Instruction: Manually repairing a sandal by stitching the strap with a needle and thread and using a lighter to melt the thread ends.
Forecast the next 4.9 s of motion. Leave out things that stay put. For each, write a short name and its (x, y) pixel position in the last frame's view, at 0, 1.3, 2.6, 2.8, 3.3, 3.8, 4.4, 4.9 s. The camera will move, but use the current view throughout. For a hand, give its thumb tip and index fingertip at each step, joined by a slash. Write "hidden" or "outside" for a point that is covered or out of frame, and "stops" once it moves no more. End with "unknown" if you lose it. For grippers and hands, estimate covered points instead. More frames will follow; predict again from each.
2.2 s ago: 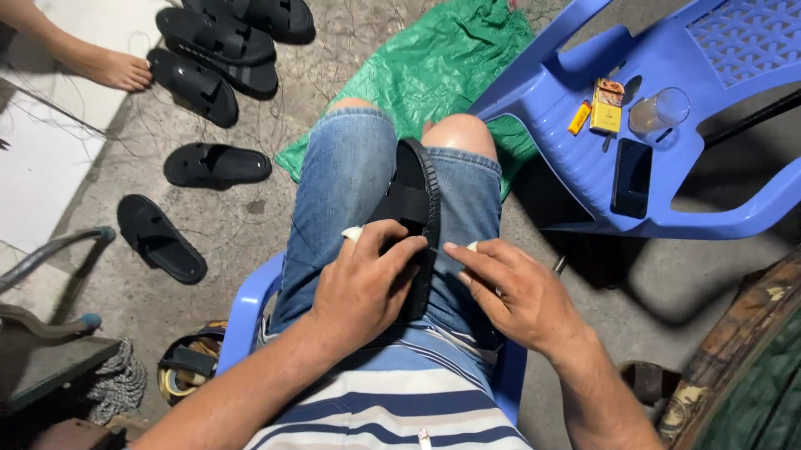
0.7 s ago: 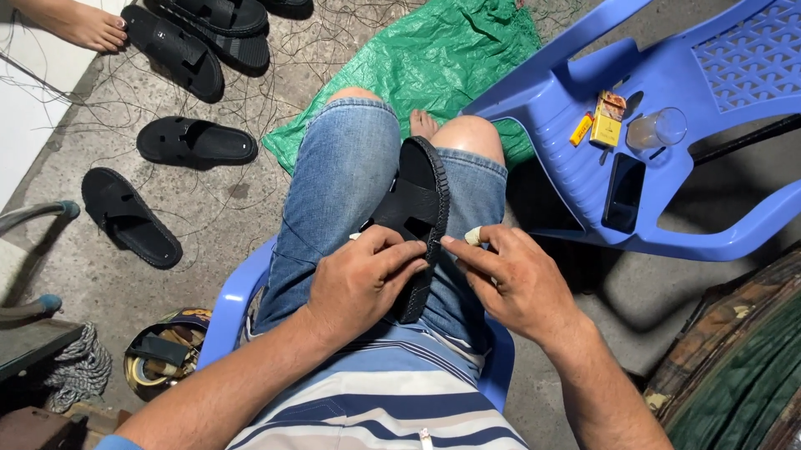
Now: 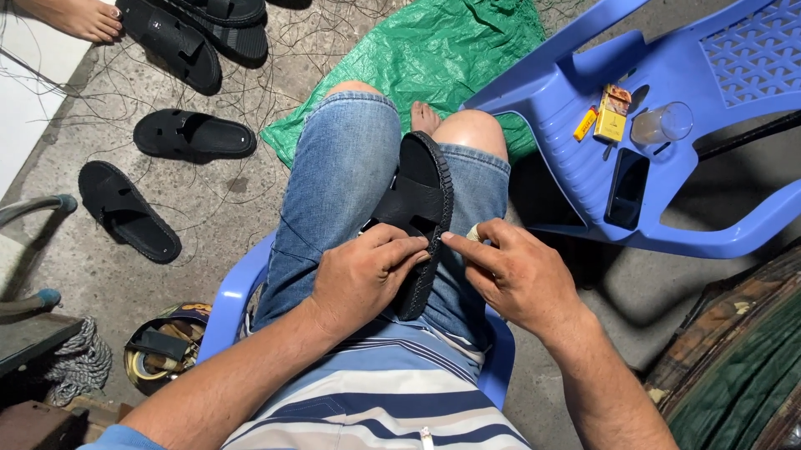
black slide sandal: (418, 220) (422, 227) (426, 228) (424, 229) (423, 227) (420, 223) (404, 235) (412, 226)
brass-handled stitching awl: (476, 252) (468, 262) (460, 260) (458, 262) (463, 260) (485, 253) (457, 261) (439, 265)
black stitching thread: hidden hidden hidden hidden hidden (444, 242) (417, 256) (397, 247)
left hand: (422, 252)/(424, 247) (397, 258)/(397, 256) (418, 251)/(427, 224) (409, 239)/(411, 219) (419, 244)/(428, 225) (405, 259)/(403, 233) (381, 268)/(388, 241) (388, 269)/(391, 236)
right hand: (469, 261)/(449, 240) (459, 266)/(443, 245) (455, 269)/(442, 241) (450, 267)/(438, 242) (461, 284)/(441, 246) (452, 249)/(451, 242) (431, 255)/(427, 261) (424, 263)/(409, 253)

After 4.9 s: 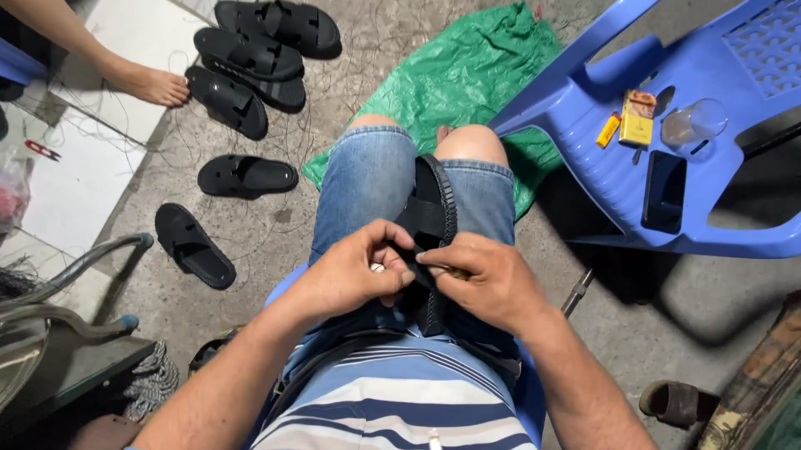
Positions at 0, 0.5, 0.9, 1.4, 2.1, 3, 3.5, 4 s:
brass-handled stitching awl: (453, 271) (472, 272) (486, 272) (492, 273) hidden (482, 262) (479, 264) (476, 267)
black stitching thread: (414, 257) (430, 247) (427, 265) (451, 265) (379, 243) hidden hidden hidden
left hand: (406, 278)/(409, 249) (397, 260)/(390, 268) (388, 289)/(390, 295) (434, 285)/(422, 249) (330, 226)/(343, 225) (435, 272)/(433, 254) (448, 268)/(450, 261) (435, 267)/(438, 262)

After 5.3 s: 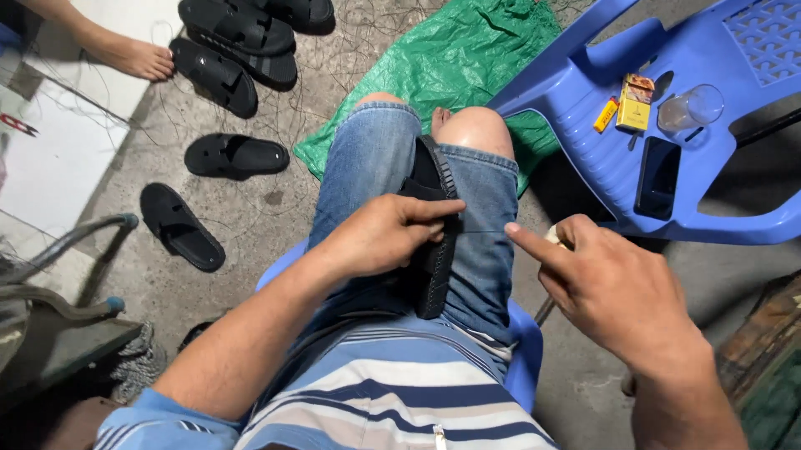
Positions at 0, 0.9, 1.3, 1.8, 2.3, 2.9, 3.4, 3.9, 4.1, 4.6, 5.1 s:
brass-handled stitching awl: (546, 246) (449, 246) (466, 244) (487, 241) (492, 247) (485, 243) (480, 240) (479, 237) (480, 234) stops
black stitching thread: (482, 231) (416, 239) (414, 233) (453, 236) (447, 232) (353, 209) (326, 196) hidden hidden hidden hidden
left hand: (433, 230)/(463, 207) (406, 243)/(404, 216) (382, 240)/(381, 242) (355, 272)/(377, 287) (434, 236)/(432, 221) (291, 190)/(309, 186) (419, 237)/(418, 218) (437, 239)/(441, 236) (444, 239)/(449, 233) (418, 250)/(419, 244) (428, 234)/(433, 218)
right hand: (531, 278)/(495, 234) (430, 233)/(425, 225) outside/(795, 207) (459, 235)/(459, 231) (458, 232)/(453, 233) (508, 217)/(492, 187) (483, 253)/(459, 229) (477, 255)/(459, 231) (477, 252)/(460, 227) (467, 242)/(459, 225) (466, 243)/(455, 226)

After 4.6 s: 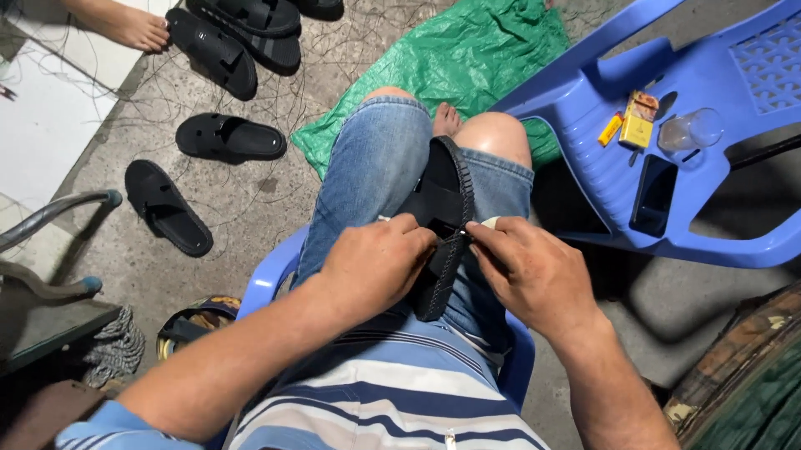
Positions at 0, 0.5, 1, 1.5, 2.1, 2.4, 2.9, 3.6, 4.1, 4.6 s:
brass-handled stitching awl: (486, 245) (484, 240) (481, 242) (516, 249) (460, 254) (463, 244) (481, 241) (504, 239) (504, 249) (508, 248)
black stitching thread: hidden hidden hidden (466, 236) (419, 241) (432, 238) (436, 227) (512, 207) (497, 214) (500, 213)
left hand: (427, 254)/(427, 248) (437, 238)/(444, 223) (444, 242)/(455, 216) (419, 232)/(428, 211) (402, 247)/(411, 212) (425, 245)/(424, 211) (308, 195)/(312, 189) (388, 301)/(400, 319) (445, 253)/(422, 214) (433, 243)/(438, 205)
right hand: (476, 248)/(470, 231) (475, 250)/(465, 232) (472, 255)/(460, 228) (484, 252)/(480, 229) (445, 251)/(432, 238) (438, 238)/(434, 231) (792, 223)/(779, 206) (475, 229)/(476, 221) (468, 239)/(465, 234) (479, 251)/(478, 254)

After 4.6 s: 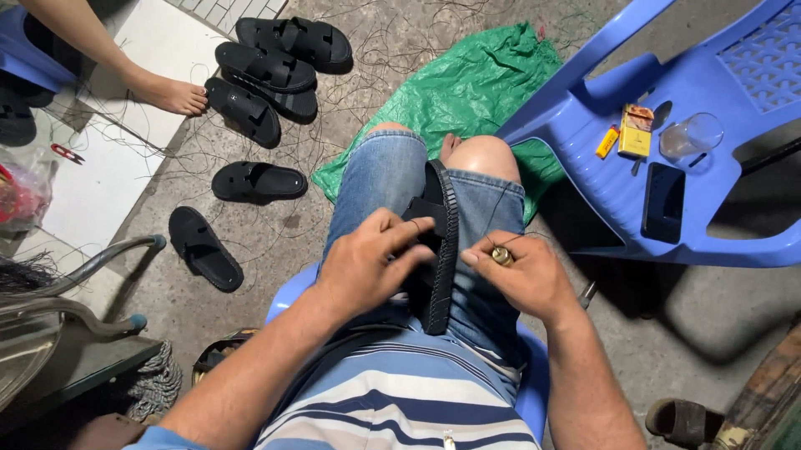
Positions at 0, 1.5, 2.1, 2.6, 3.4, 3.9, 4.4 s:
brass-handled stitching awl: (501, 255) (484, 243) (486, 247) (479, 247) (482, 248) (484, 244) (486, 242)
black stitching thread: (488, 222) (338, 251) hidden hidden hidden hidden hidden
left hand: (427, 253)/(429, 219) (440, 252)/(441, 246) (450, 254)/(453, 247) (442, 260)/(439, 247) (421, 290)/(420, 284) (423, 249)/(445, 232) (432, 244)/(439, 222)
right hand: (473, 260)/(473, 264) (489, 257)/(463, 238) (485, 258)/(465, 235) (480, 258)/(466, 238) (477, 260)/(468, 241) (480, 252)/(467, 236) (480, 247)/(465, 236)

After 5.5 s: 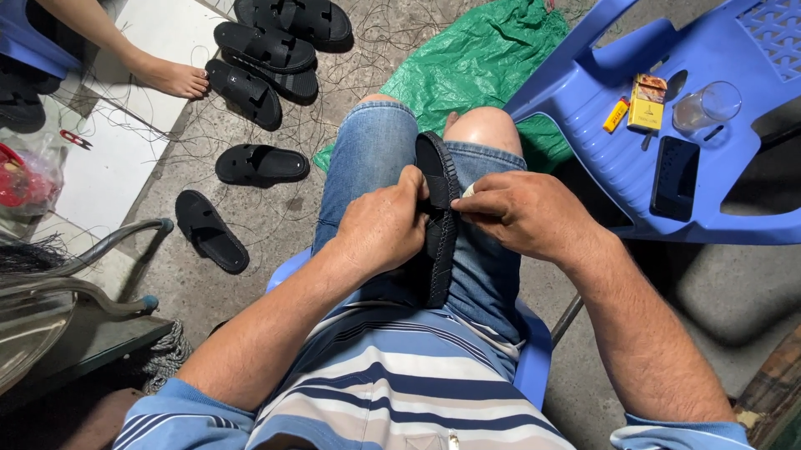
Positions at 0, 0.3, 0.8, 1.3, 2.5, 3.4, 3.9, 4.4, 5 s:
black slide sandal: (436, 219) (435, 218) (433, 226) (425, 218) (422, 218) (420, 219) stops
brass-handled stitching awl: (476, 212) (477, 213) (484, 215) (506, 222) (498, 216) (487, 225) (440, 232) (464, 221) (493, 208)
black stitching thread: hidden hidden hidden (458, 213) (462, 206) (448, 215) (409, 225) (408, 220) (449, 201)
left hand: (418, 216)/(417, 197) (423, 215)/(425, 199) (437, 213)/(459, 185) (413, 208)/(421, 177) (409, 223)/(401, 205) (397, 232)/(385, 220) (399, 249)/(397, 213) (360, 228)/(367, 225) (395, 259)/(390, 267)
right hand: (467, 217)/(453, 206) (467, 217)/(453, 206) (490, 246)/(458, 216) (473, 227)/(471, 206) (466, 210)/(466, 212) (454, 224)/(453, 224) (421, 232)/(413, 220) (732, 214)/(746, 213) (465, 203)/(462, 197)

